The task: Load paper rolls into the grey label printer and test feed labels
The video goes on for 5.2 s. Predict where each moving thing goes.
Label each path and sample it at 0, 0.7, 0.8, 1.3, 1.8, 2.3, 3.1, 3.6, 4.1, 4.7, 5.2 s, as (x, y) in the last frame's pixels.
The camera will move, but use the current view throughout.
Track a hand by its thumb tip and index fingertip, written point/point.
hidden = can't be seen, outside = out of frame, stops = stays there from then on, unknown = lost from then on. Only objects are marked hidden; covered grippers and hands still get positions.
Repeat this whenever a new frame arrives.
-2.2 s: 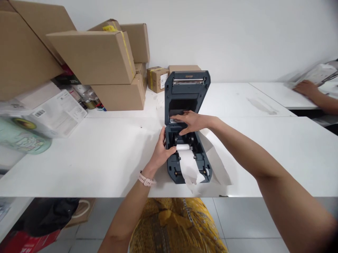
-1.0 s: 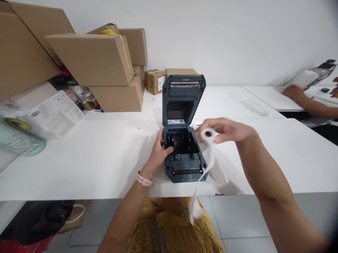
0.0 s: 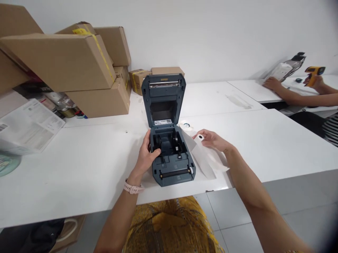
grey label printer: (167, 134) (168, 133) (167, 133) (169, 132) (168, 128) (168, 129) (167, 129) (168, 134) (171, 145) (176, 154) (172, 155)
large wide label roll: (186, 129) (186, 129) (188, 128) (169, 134) (167, 147) (167, 145) stops
left hand: (161, 147)/(151, 129) (160, 148)/(151, 128) (160, 149)/(151, 128) (161, 149)/(150, 128) (159, 150)/(149, 128) (159, 150)/(150, 128) (158, 145)/(149, 128) (116, 100)/(142, 99) (138, 86)/(163, 95) (166, 176)/(175, 164) (167, 177)/(173, 166)
right hand: (202, 144)/(198, 138) (185, 135)/(182, 121) (186, 132)/(184, 121) (167, 144)/(161, 128) (166, 160)/(154, 136) (164, 153)/(156, 137) (175, 201)/(169, 181) (180, 212)/(175, 195) (179, 217)/(175, 205) (206, 213)/(200, 210) (190, 164)/(176, 153)

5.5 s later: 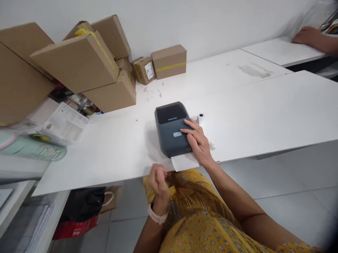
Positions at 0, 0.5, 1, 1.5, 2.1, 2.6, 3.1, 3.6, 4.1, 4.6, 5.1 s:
grey label printer: (174, 129) (174, 127) (173, 127) (174, 128) (173, 127) (167, 116) (169, 111) stops
large wide label roll: (172, 124) (172, 124) (172, 124) (172, 124) (172, 124) (172, 124) (172, 124) (172, 124) (170, 125) (224, 114) (215, 125)
left hand: (159, 166)/(166, 175) (183, 160)/(178, 177) (155, 163)/(161, 160) (174, 153)/(157, 140) (165, 153)/(157, 139) (154, 121)/(148, 111) (165, 128)/(155, 115) (165, 128)/(155, 115) (167, 129)/(150, 114) stops
right hand: (189, 134)/(179, 131) (189, 134)/(180, 132) (178, 142)/(178, 134) (175, 144)/(177, 136) (180, 142)/(175, 132) (177, 73)/(167, 73) (157, 26)/(161, 58) (155, 64)/(157, 67) (172, 132)/(162, 119) (223, 121)/(219, 93) (219, 102)/(214, 100)

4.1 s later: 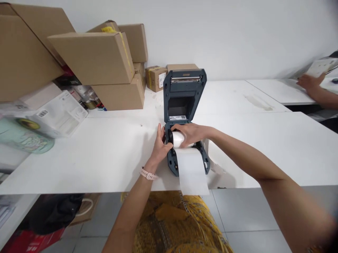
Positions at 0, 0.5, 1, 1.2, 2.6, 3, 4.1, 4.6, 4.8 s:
grey label printer: (185, 124) (184, 126) (183, 125) (182, 126) (181, 123) (181, 123) (181, 124) (188, 129) (192, 146)
large wide label roll: (181, 139) (244, 142) (225, 151) stops
left hand: (176, 143)/(159, 123) (174, 143)/(160, 123) (175, 142)/(161, 122) (175, 141)/(162, 122) (176, 142)/(165, 124) (176, 142)/(166, 124) (165, 131)/(166, 127) (201, 197)/(203, 185) (200, 208)/(207, 194)
right hand: (181, 147)/(171, 131) (242, 148)/(239, 119) (236, 127)/(229, 124) (216, 139)/(206, 133) (187, 159)/(178, 153) (184, 176)/(177, 159) (225, 50)/(216, 40) (214, 73)/(194, 80) (219, 129)/(199, 120)

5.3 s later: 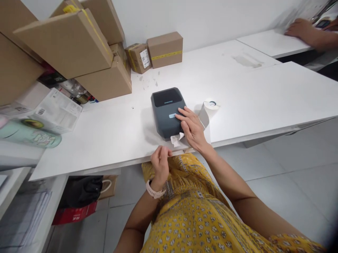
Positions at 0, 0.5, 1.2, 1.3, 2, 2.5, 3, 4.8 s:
grey label printer: (169, 113) (171, 113) (170, 110) (170, 110) (167, 97) (167, 98) hidden hidden
small narrow paper roll: (170, 114) (170, 114) (170, 114) (170, 114) (170, 114) (170, 114) (169, 114) (187, 97)
large wide label roll: (210, 111) (210, 111) (210, 111) (210, 111) (210, 111) (210, 111) (210, 111) (214, 93)
left hand: (165, 145)/(172, 155) (186, 135)/(183, 140) (152, 134)/(157, 135) (153, 132)/(153, 128) (160, 108)/(151, 97) (164, 112)/(153, 97) unknown
right hand: (183, 122)/(174, 115) (183, 122)/(174, 116) (171, 121)/(170, 119) (176, 123)/(171, 117) (175, 82)/(173, 58) (170, 76)/(167, 60) (167, 114)/(165, 114) (208, 101)/(198, 99)

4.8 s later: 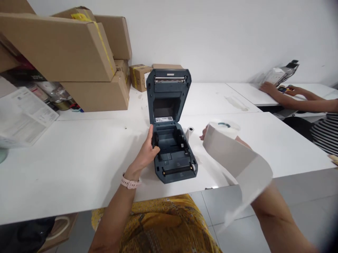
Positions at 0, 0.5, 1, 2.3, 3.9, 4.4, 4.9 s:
grey label printer: hidden (171, 128) (171, 127) (169, 128) (174, 145) stops
large wide label roll: (221, 138) (169, 143) stops
right hand: (217, 146)/(201, 137) (172, 153)/(164, 140) (169, 154)/(160, 138) (200, 128)/(193, 113) unknown

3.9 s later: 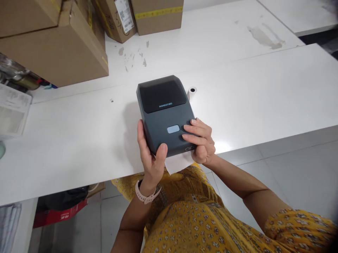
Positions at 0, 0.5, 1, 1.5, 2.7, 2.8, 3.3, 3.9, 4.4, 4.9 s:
grey label printer: (167, 115) (167, 118) (166, 120) (167, 123) (168, 123) (167, 122) (157, 102) (160, 92) stops
large wide label roll: (162, 112) (162, 112) (162, 112) (162, 112) (162, 112) (162, 112) (162, 112) (162, 112) (161, 112) (243, 102)
left hand: (163, 145)/(141, 124) (175, 161)/(172, 174) (146, 163)/(156, 177) (149, 152)/(142, 132) (155, 158)/(141, 136) (152, 159)/(140, 137) (135, 110)/(125, 92) (152, 120)/(137, 97) (153, 120)/(126, 95) (153, 119)/(127, 95)

